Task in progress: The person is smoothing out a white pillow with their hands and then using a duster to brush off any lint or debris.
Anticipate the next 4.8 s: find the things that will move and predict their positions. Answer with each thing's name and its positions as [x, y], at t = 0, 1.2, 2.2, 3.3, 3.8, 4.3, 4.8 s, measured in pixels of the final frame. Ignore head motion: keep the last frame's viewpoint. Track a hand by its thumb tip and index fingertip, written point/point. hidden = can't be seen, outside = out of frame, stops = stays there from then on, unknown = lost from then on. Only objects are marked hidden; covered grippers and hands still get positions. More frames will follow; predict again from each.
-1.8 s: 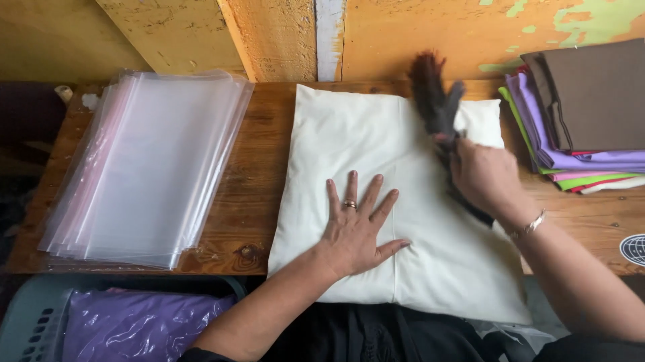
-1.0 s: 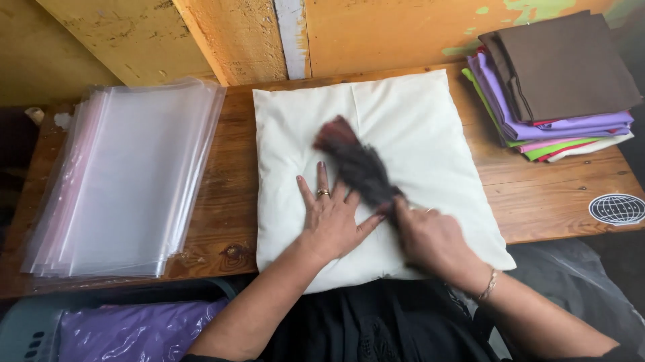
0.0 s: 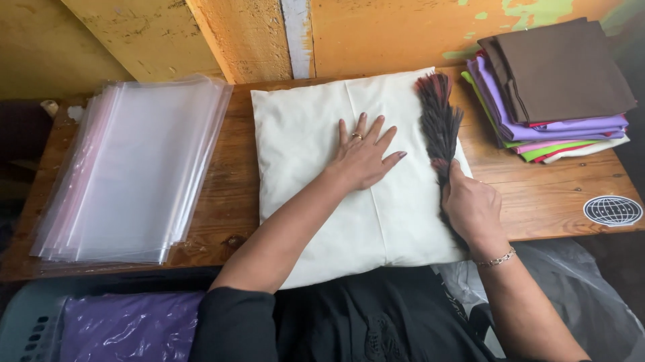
white pillow: [365, 176] [360, 176] [364, 170] [357, 166] [360, 166] stops
dark feather duster: [443, 156] [442, 135] [401, 157] [388, 138] [369, 195] [391, 171] [399, 151]
left hand: [403, 151]/[393, 128] [355, 149]/[331, 121] [339, 153]/[317, 116] [334, 155]/[311, 111] [344, 151]/[318, 114] [389, 203]/[364, 166] [367, 182]/[344, 149]
right hand: [450, 184]/[454, 164] [442, 163]/[448, 143] [420, 190]/[419, 171] [406, 162]/[403, 146] [393, 228]/[380, 197] [413, 211]/[406, 183] [413, 187]/[413, 163]

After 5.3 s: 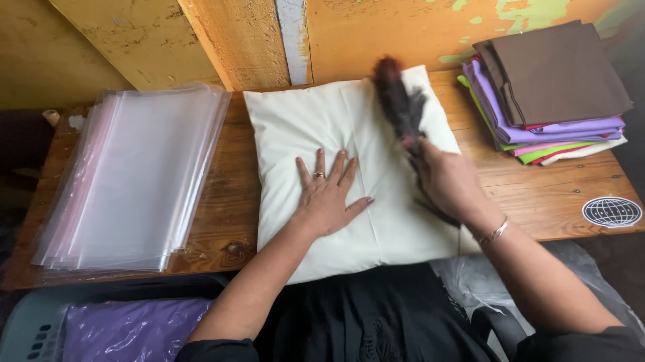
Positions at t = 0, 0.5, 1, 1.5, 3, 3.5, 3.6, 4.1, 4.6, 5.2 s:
white pillow: [358, 175] [374, 192] [370, 188] [374, 188] [353, 173] [381, 180] [378, 182] [381, 176] [380, 179] [374, 171]
dark feather duster: [411, 139] [424, 121] [377, 120] [438, 135] [388, 172] [332, 199] [362, 158] [334, 191] [397, 155] [403, 163]
left hand: [372, 198]/[354, 161] [370, 217]/[343, 158] [372, 223]/[346, 158] [377, 212]/[358, 167] [347, 203]/[323, 168] [361, 224]/[348, 177] [364, 226]/[347, 178] [370, 217]/[347, 171] [342, 163]/[315, 139] [334, 160]/[311, 135]
right hand: [410, 160]/[414, 144] [433, 137]/[424, 129] [396, 126]/[386, 116] [460, 161]/[455, 142] [418, 195]/[407, 173] [367, 214]/[350, 194] [384, 174]/[382, 163] [358, 218]/[355, 188] [413, 195]/[414, 174] [413, 205]/[412, 189]

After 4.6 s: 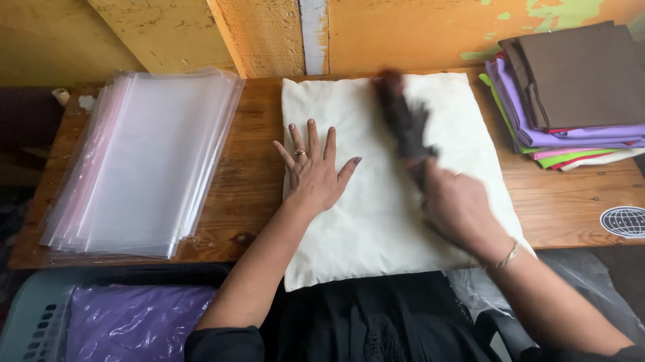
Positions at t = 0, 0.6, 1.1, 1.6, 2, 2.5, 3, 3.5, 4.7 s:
white pillow: [395, 177] [389, 169] [387, 164] [389, 159] [386, 164] [382, 159] [381, 162] [362, 168] [379, 173]
dark feather duster: [414, 153] [421, 161] [504, 160] [350, 230] [364, 109] [414, 120] [415, 135] [496, 131] [496, 131]
left hand: [358, 159]/[330, 132] [349, 155]/[326, 128] [346, 153]/[324, 124] [401, 236]/[388, 186] [398, 228]/[378, 181] [361, 202]/[347, 166] [340, 171]/[326, 140] [322, 177]/[300, 146] [369, 171]/[360, 138]
right hand: [428, 194]/[429, 174] [428, 205]/[428, 188] [513, 182]/[520, 186] [382, 221]/[361, 216] [388, 112]/[378, 108] [446, 135]/[442, 135] [436, 162]/[438, 157] [433, 179]/[457, 158] [381, 177]/[381, 139]

